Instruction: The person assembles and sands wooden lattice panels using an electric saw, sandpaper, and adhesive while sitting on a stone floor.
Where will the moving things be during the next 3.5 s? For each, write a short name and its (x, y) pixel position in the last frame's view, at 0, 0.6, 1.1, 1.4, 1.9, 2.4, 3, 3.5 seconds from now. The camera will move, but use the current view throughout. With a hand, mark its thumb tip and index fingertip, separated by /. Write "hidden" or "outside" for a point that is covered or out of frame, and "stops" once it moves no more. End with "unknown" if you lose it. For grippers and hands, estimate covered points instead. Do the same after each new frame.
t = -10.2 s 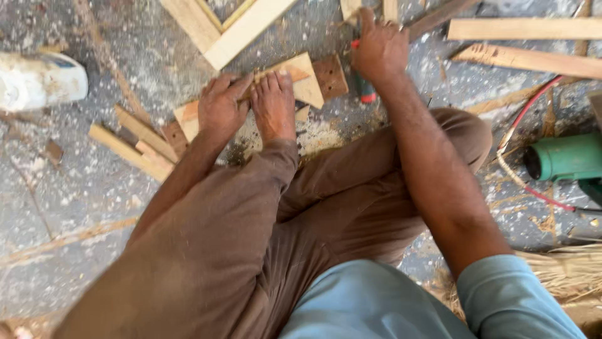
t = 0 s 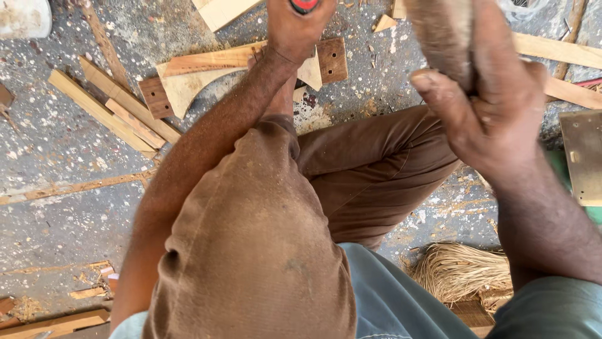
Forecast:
chisel with red and green handle: hidden (325, 18) (328, 16) (327, 20) (326, 20) (327, 16) outside outside
wooden-handled hammer: (444, 42) (451, 37) (395, 37) (519, 49) (389, 34) (446, 33) (434, 30) (448, 25)
right hand: (424, 78)/(471, 3) (419, 63)/outside (408, 59)/outside (409, 69)/(430, 5) (405, 58)/outside (410, 72)/(431, 16) (420, 34)/outside (435, 19)/outside

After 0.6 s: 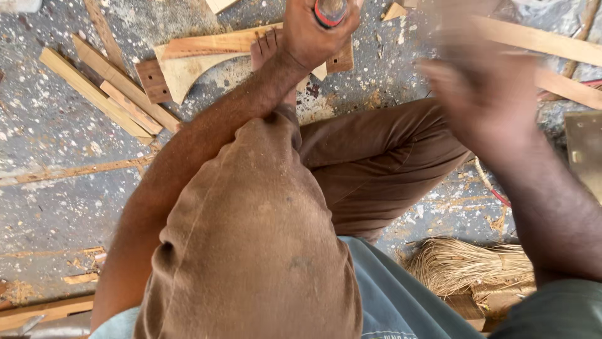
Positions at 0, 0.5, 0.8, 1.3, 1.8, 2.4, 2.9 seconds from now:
chisel with red and green handle: (329, 12) (333, 10) (331, 14) (330, 15) (331, 10) outside outside
wooden-handled hammer: (461, 33) (403, 32) (531, 47) (398, 29) (454, 30) (441, 27) (457, 21)
left hand: (357, 10)/outside (359, 7)/outside (357, 13)/(348, 2) (358, 19)/(352, 3) (358, 11)/(347, 6) outside outside
right hand: (427, 60)/outside (416, 56)/outside (417, 65)/outside (413, 54)/outside (416, 69)/(439, 12) (427, 30)/outside (444, 15)/outside

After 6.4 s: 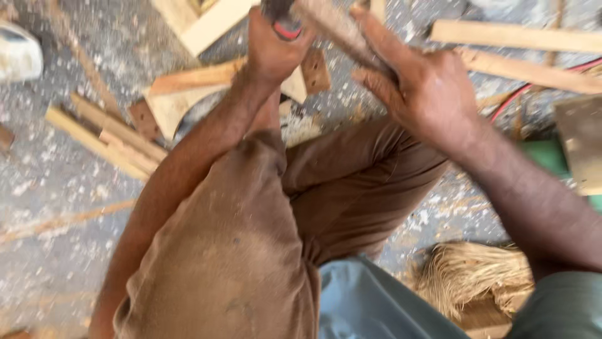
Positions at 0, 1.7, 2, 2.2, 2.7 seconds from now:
arch-cut wooden piece: (222, 75) (222, 75) (222, 75) (222, 75) (217, 110)
chisel with red and green handle: (287, 25) (313, 21) outside (182, 64) (139, 130)
wooden-handled hammer: (346, 38) (387, 41) (436, 39) (430, 46) (448, 11)
left hand: (315, 20)/(307, 7) (335, 14)/(322, 11) outside (205, 76)/(186, 69) (235, 97)/(231, 74)
right hand: (366, 77)/(378, 11) (387, 69)/(406, 10) (421, 29)/(453, 2) (413, 41)/(424, 25) (393, 20)/outside

